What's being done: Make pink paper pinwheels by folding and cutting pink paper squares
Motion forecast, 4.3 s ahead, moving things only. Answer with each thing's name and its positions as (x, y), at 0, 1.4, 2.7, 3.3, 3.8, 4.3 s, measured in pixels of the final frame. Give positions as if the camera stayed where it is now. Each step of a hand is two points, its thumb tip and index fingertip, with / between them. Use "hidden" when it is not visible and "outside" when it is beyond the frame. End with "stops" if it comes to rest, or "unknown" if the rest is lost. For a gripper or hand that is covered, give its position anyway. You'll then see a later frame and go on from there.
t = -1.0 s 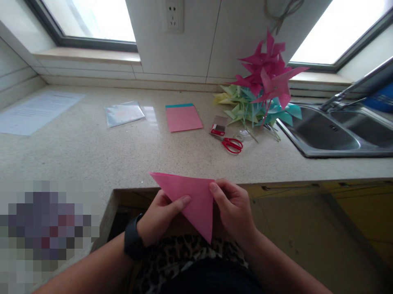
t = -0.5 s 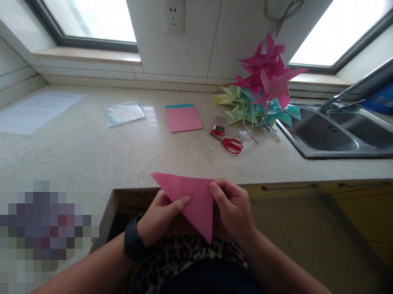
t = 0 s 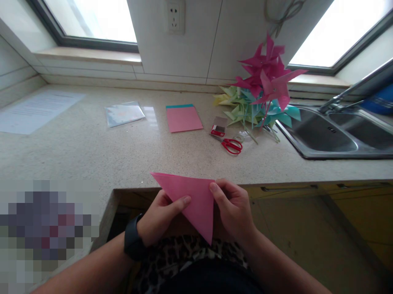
folded pink paper sheet: (194, 198) (200, 199) (208, 196) stops
left hand: (189, 198)/(191, 191) (188, 196)/(193, 191) (176, 178)/(180, 177) (178, 178)/(178, 176) (177, 177)/(177, 176) (174, 177)/(176, 176)
right hand: (210, 184)/(208, 196) (215, 183)/(212, 195) (225, 185)/(223, 194) (226, 188)/(225, 196) (226, 184)/(224, 193) (225, 184)/(223, 192)

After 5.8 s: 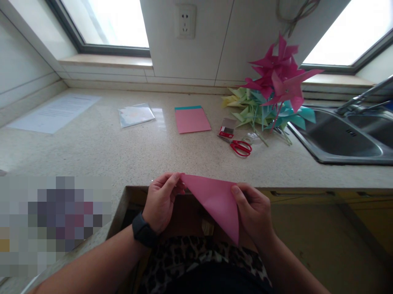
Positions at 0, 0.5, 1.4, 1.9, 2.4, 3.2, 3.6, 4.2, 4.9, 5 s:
folded pink paper sheet: (218, 200) (217, 201) (216, 198) (215, 197) (213, 197) (213, 197) (214, 194) stops
left hand: (180, 174)/(182, 177) (179, 173)/(181, 176) (188, 179)/(191, 182) (187, 179)/(188, 181) (185, 176)/(188, 180) (193, 182)/(195, 186) (198, 185)/(202, 190) (198, 186)/(204, 193) (203, 191)/(207, 197) (204, 193)/(208, 198)

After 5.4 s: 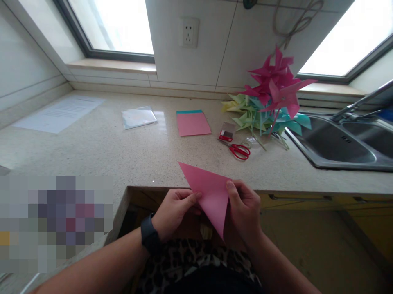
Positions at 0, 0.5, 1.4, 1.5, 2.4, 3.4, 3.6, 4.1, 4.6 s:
folded pink paper sheet: (211, 193) (209, 190) (208, 190) (207, 190) (206, 183) (211, 179) (211, 178) stops
left hand: (204, 193)/(206, 203) (209, 200)/(210, 208) (212, 209)/(211, 216) (214, 212)/(212, 219) (217, 219)/(214, 225) (218, 223)/(216, 228) stops
right hand: (227, 182)/(226, 193) (227, 181)/(225, 192) (229, 179)/(227, 193) (229, 179)/(227, 192) (228, 174)/(226, 187) (231, 171)/(229, 184) (232, 171)/(230, 183) (235, 169)/(232, 181) (236, 169)/(233, 181)

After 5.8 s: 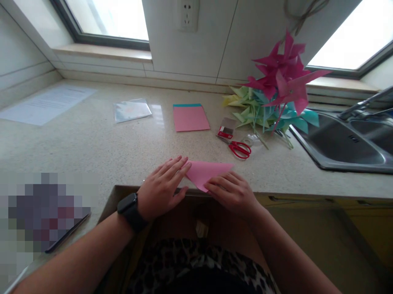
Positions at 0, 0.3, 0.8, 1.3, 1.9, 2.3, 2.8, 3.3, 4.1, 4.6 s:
left hand: (185, 186)/(192, 165) (189, 188)/(194, 169) (191, 187)/(191, 166) (194, 190)/(193, 166) (196, 190)/(191, 167) (193, 190)/(185, 167) (188, 194)/(175, 162) (185, 191)/(187, 167) (199, 191)/(199, 170) (189, 191)/(190, 169)
right hand: (211, 190)/(205, 186) (212, 194)/(206, 187) (213, 193)/(205, 181) (191, 185)/(192, 162) (206, 177)/(211, 155) (217, 172)/(219, 155) (219, 173)/(221, 154) (223, 172)/(225, 154) (199, 186)/(196, 168) (227, 176)/(220, 168)

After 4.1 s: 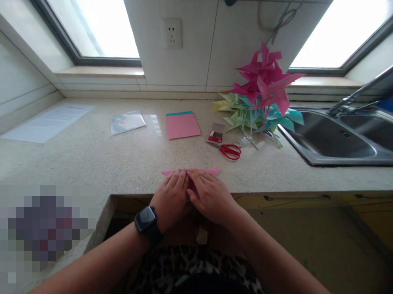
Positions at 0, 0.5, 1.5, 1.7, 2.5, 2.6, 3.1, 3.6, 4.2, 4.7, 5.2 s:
folded pink paper sheet: (193, 177) (194, 181) (213, 186) (228, 177) (200, 188) (197, 184) (194, 168) (186, 152) (188, 158) (192, 159) (194, 160)
left hand: (191, 195)/(190, 174) (182, 195)/(181, 175) (193, 217)/(180, 216) (198, 223)/(193, 222) (188, 180)/(189, 188) (187, 176)/(186, 183) (191, 162)/(188, 168) (188, 158)/(186, 159) (190, 167)/(189, 168) (190, 170)/(191, 169) (186, 166)/(190, 172)
right hand: (189, 190)/(187, 173) (216, 179)/(210, 172) (222, 195)/(215, 190) (236, 185)/(232, 184) (223, 182)/(224, 172) (223, 184)/(223, 169) (197, 174)/(192, 174) (192, 166)/(188, 167) (196, 167)/(192, 167) (196, 163)/(198, 164) (193, 157)/(195, 159)

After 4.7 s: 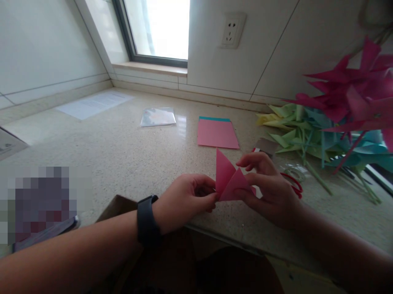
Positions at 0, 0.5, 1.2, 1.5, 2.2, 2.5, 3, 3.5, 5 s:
folded pink paper sheet: (231, 181) (234, 185) (238, 201) (238, 201) (227, 203) (228, 204) (229, 204) (228, 203) (235, 204)
left hand: (225, 198)/(226, 196) (221, 190)/(223, 200) (225, 202)/(221, 209) (226, 194)/(225, 199) (217, 191)/(213, 195) (215, 192)/(213, 198) (216, 193)/(215, 195) (215, 193)/(216, 194) (223, 189)/(222, 193)
right hand: (236, 189)/(239, 193) (234, 179)/(235, 183) (239, 176)/(239, 177) (241, 178)/(242, 181) (241, 179)/(242, 182) (244, 180)/(247, 188) (248, 183)/(252, 192) (249, 183)/(250, 189) (246, 181)/(245, 189)

